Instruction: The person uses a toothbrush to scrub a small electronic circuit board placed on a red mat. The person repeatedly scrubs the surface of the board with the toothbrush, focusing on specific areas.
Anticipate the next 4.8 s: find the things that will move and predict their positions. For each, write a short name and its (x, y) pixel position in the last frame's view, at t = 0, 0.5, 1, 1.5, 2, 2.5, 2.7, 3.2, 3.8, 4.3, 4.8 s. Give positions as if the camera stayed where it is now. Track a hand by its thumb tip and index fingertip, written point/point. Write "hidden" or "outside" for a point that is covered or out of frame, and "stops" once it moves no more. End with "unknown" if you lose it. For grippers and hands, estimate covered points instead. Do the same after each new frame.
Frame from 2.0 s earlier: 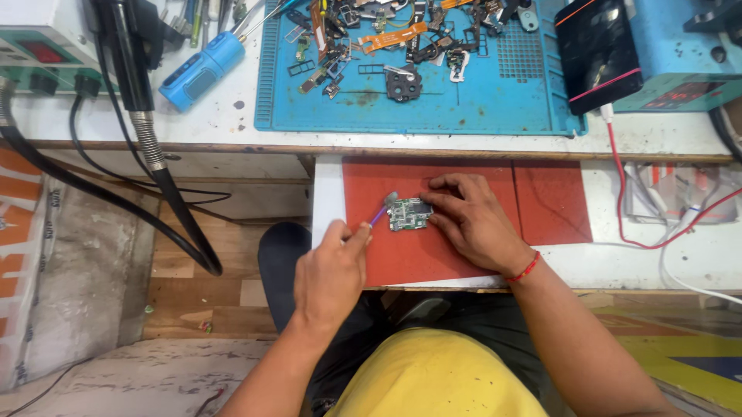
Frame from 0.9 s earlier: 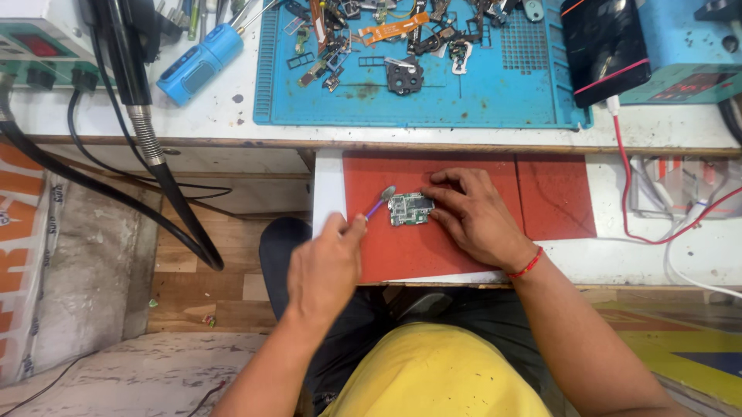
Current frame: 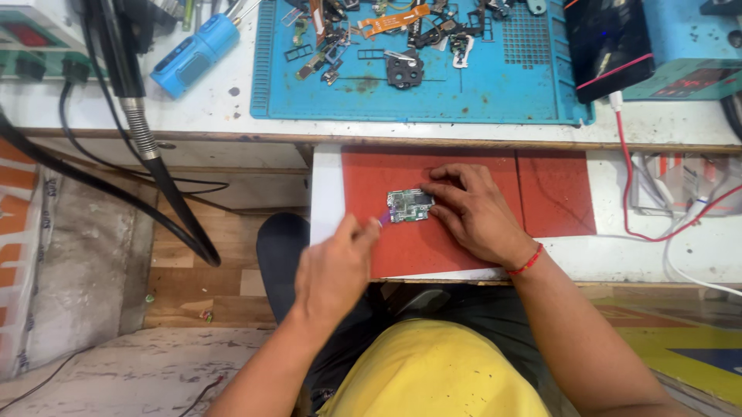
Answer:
purple toothbrush: (383, 220) (379, 211) (382, 216) (389, 229) (376, 217) (377, 214) (372, 213) (382, 219) (379, 223) (376, 216) (366, 211)
left hand: (368, 244)/(379, 226) (365, 244)/(373, 225) (368, 244)/(373, 227) (372, 244)/(378, 228) (370, 241)/(371, 231) (364, 245)/(371, 229) (365, 244)/(372, 231) (370, 245)/(375, 230) (364, 248)/(373, 229) (364, 245)/(373, 227) (358, 238)/(359, 224)

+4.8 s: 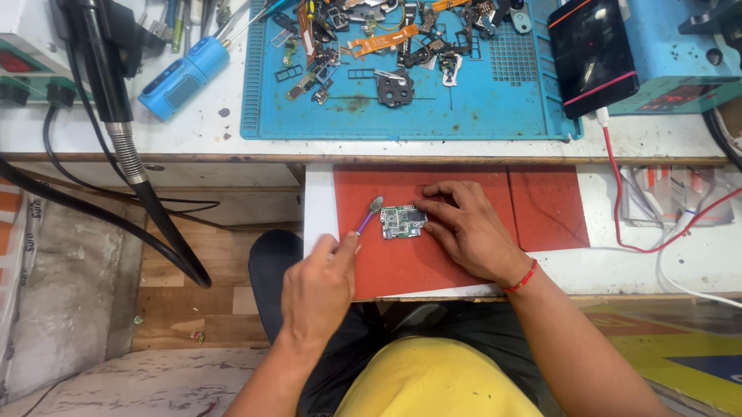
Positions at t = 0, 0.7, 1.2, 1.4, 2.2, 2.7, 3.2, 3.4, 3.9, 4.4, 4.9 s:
purple toothbrush: (363, 226) (386, 241) (398, 239) (398, 240) (387, 236) (398, 247) (399, 239) (390, 241) (387, 246) (373, 242) (369, 233)
left hand: (356, 253)/(357, 239) (368, 260)/(371, 241) (376, 264)/(382, 240) (371, 262)/(379, 240) (376, 263)/(378, 242) (380, 269)/(380, 250) (382, 257)/(380, 250) (374, 268)/(375, 249) (364, 268)/(369, 244) (357, 268)/(359, 245) (357, 261)/(362, 239)
right hand: (427, 227)/(417, 201) (429, 227)/(419, 201) (423, 226)/(420, 198) (425, 226)/(420, 198) (426, 224)/(422, 187) (424, 223)/(419, 195) (423, 221)/(417, 197) (424, 223)/(417, 198) (419, 234)/(416, 200) (415, 234)/(409, 203) (415, 233)/(410, 203)

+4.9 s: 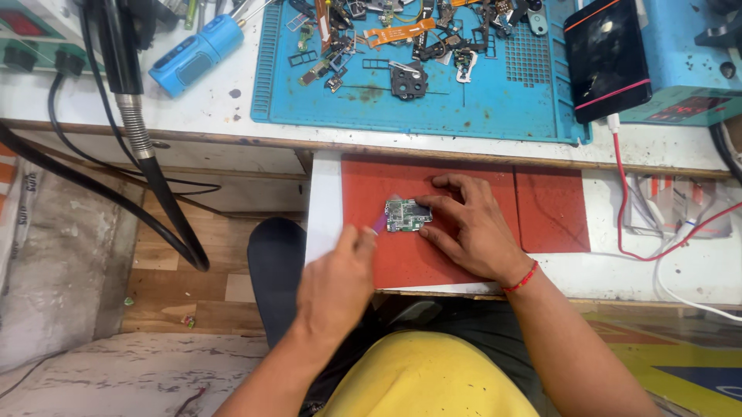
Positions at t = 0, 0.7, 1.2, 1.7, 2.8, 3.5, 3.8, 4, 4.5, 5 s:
purple toothbrush: (378, 227) (392, 237) (389, 236) (392, 236) (359, 212) (384, 221) (383, 220) (383, 225) (384, 223) (384, 230)

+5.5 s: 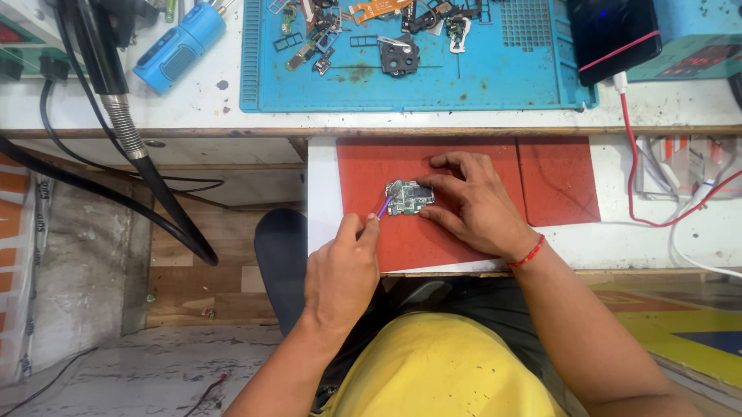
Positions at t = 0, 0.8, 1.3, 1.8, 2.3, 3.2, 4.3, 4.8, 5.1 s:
purple toothbrush: (381, 211) (383, 199) (381, 226) (431, 221) (425, 189) (416, 209) (413, 195) (418, 206) (428, 185)
left hand: (370, 232)/(372, 215) (368, 235)/(368, 214) (385, 245)/(390, 227) (412, 224)/(412, 195) (403, 218)/(376, 189) stops
right hand: (425, 213)/(421, 181) (427, 213)/(425, 180) (431, 215)/(434, 189) (433, 248)/(419, 210) (454, 228)/(434, 195) (459, 236)/(432, 196) (454, 225)/(427, 184) (459, 244)/(426, 198) (459, 232)/(438, 190)

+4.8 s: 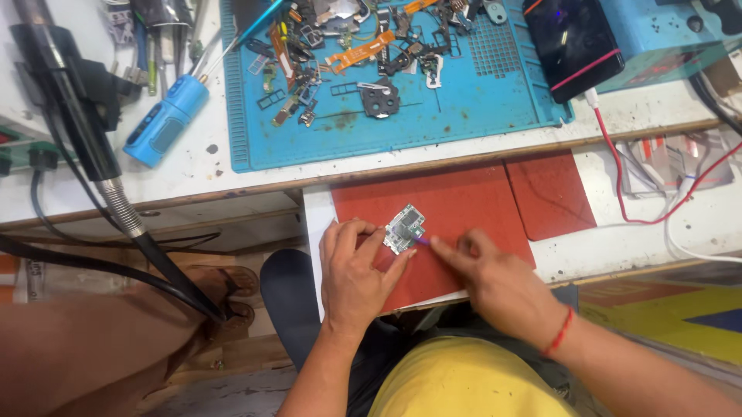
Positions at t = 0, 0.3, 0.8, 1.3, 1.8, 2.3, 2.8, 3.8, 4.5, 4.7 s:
purple toothbrush: (424, 242) (431, 221) (427, 239) (431, 228) (431, 217) (421, 236) (418, 240) (425, 234) (428, 226) (428, 228)
right hand: (470, 273)/(431, 234) (467, 261)/(441, 225) (467, 270)/(436, 234) (476, 265)/(437, 228) (475, 258)/(438, 224) (469, 256)/(433, 221) (468, 266)/(429, 234) stops

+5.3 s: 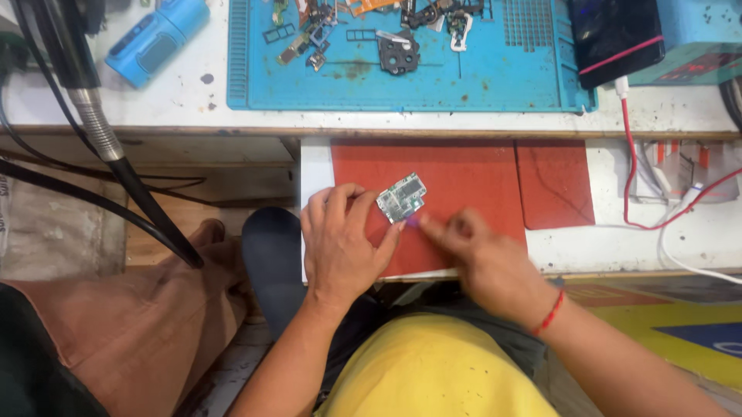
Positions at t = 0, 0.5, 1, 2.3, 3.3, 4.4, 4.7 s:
purple toothbrush: (413, 220) (426, 196) (434, 219) (416, 228) (445, 204) (432, 224) (439, 204)
small green circuit board: (401, 198) (402, 193) (414, 212) (413, 208) (422, 213) stops
left hand: (402, 225)/(377, 195) (399, 228)/(376, 201) (409, 239)/(386, 210) (409, 236)/(384, 207) (411, 242)/(390, 207) (413, 241)/(388, 211) (412, 242)/(387, 214)
right hand: (467, 247)/(431, 207) (465, 237)/(436, 199) (475, 258)/(439, 212) (472, 259)/(430, 218) (485, 255)/(451, 215) (479, 262)/(445, 219) (472, 257)/(442, 212)

